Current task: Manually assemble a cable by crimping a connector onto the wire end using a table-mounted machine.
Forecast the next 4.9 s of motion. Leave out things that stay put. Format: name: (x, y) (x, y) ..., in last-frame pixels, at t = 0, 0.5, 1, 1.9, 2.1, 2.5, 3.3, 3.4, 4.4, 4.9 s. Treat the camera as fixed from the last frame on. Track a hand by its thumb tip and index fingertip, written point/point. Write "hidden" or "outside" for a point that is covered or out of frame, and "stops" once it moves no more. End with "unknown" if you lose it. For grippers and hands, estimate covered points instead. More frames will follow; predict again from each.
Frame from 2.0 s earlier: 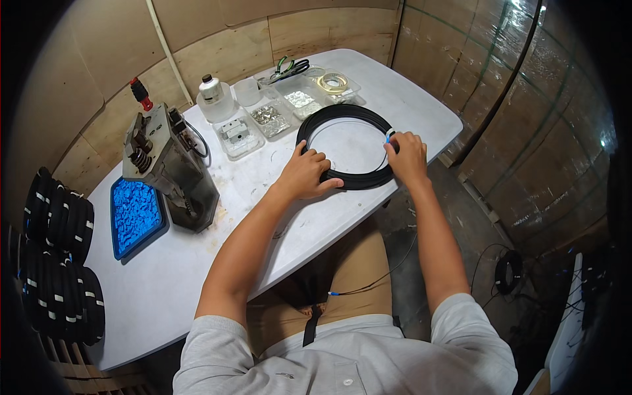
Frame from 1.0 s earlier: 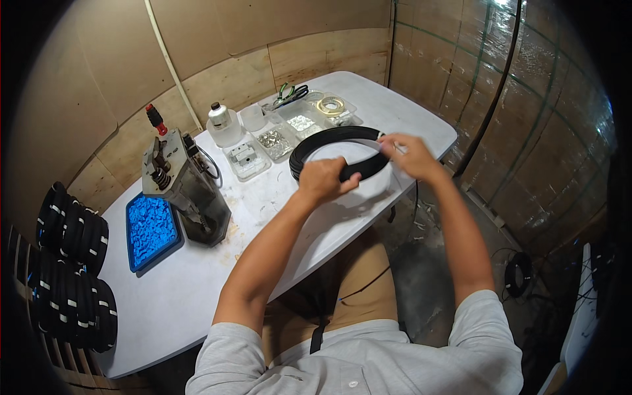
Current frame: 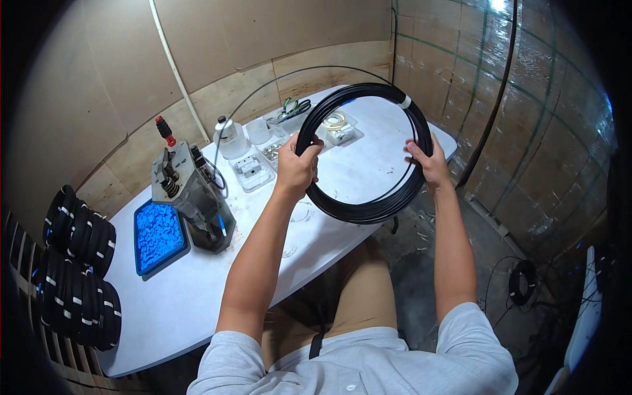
coiled black cable with blue connectors: (363, 153) (368, 123) (356, 138) (360, 166) (361, 175) (365, 185) (373, 175) (372, 175) (391, 172) (382, 174)
left hand: (322, 144)/(319, 143) (318, 132)/(317, 154) (308, 137)/(302, 146) (322, 162)/(316, 163) (323, 177)/(315, 174) (329, 181)/(320, 165) (368, 213)/(369, 200) (358, 212)/(360, 192) (283, 229)/(289, 220) (277, 235)/(276, 231)
right hand: (409, 141)/(413, 132) (419, 144)/(414, 136) (415, 133)/(416, 159) (399, 142)/(406, 154) (394, 153)/(401, 164) (393, 169)/(396, 153) (373, 214)/(372, 197) (369, 214)/(372, 199) (374, 206)/(373, 189) (347, 186)/(358, 177)

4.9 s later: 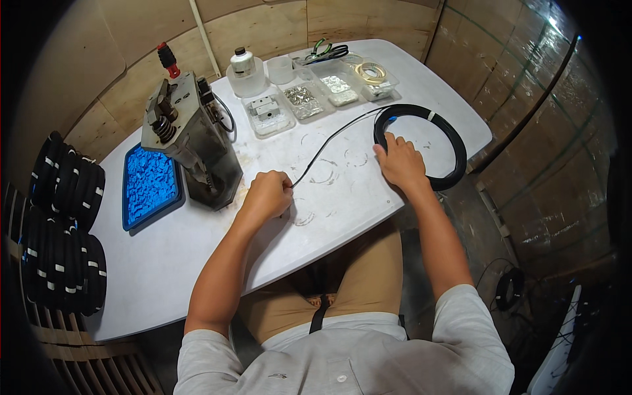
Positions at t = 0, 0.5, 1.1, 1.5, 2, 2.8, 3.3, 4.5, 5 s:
coiled black cable with blue connectors: (420, 146) (418, 146) (414, 146) (404, 151) (389, 154) stops
left hand: (288, 193)/(287, 187) (285, 191)/(284, 189) (275, 182)/(275, 177) (236, 193)/(234, 186) (216, 196)/(214, 191) unknown
right hand: (376, 150)/(389, 142) (395, 148)/(402, 153) (298, 177)/(291, 166) (260, 189)/(253, 183) (229, 191)/(229, 185) (236, 194)/(239, 190) (234, 191)/(233, 187) (244, 177)/(234, 171) (251, 182)/(227, 178)

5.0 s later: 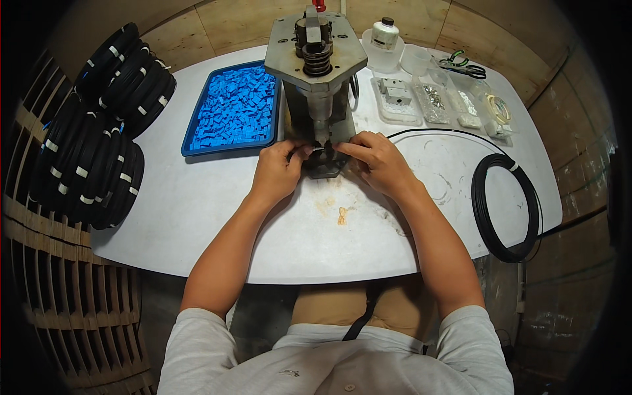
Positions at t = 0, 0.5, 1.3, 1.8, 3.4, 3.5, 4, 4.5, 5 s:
right hand: (359, 163)/(338, 147) (359, 164)/(340, 147) (359, 165)/(339, 147) (353, 165)/(338, 145) (346, 149)/(338, 140) (346, 150)/(338, 141) (342, 153)/(340, 142) (342, 153)/(339, 138) (354, 148)/(352, 139)

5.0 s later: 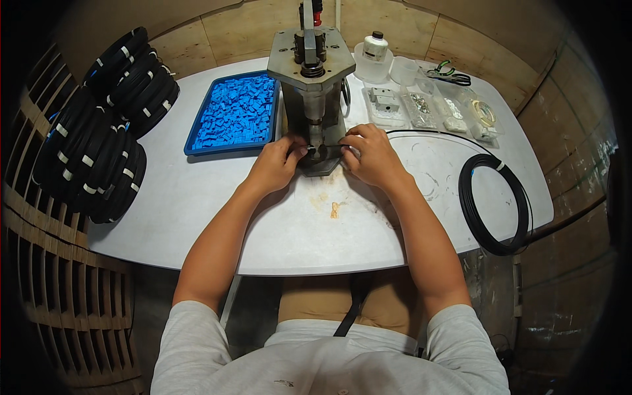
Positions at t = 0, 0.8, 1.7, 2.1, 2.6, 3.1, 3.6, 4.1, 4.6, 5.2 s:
right hand: (346, 150)/(344, 142) (342, 152)/(342, 146) (341, 153)/(339, 145) (341, 152)/(339, 145) (345, 154)/(338, 145) (341, 152)/(339, 147) (338, 146)/(343, 155) (337, 151)/(339, 149) stops

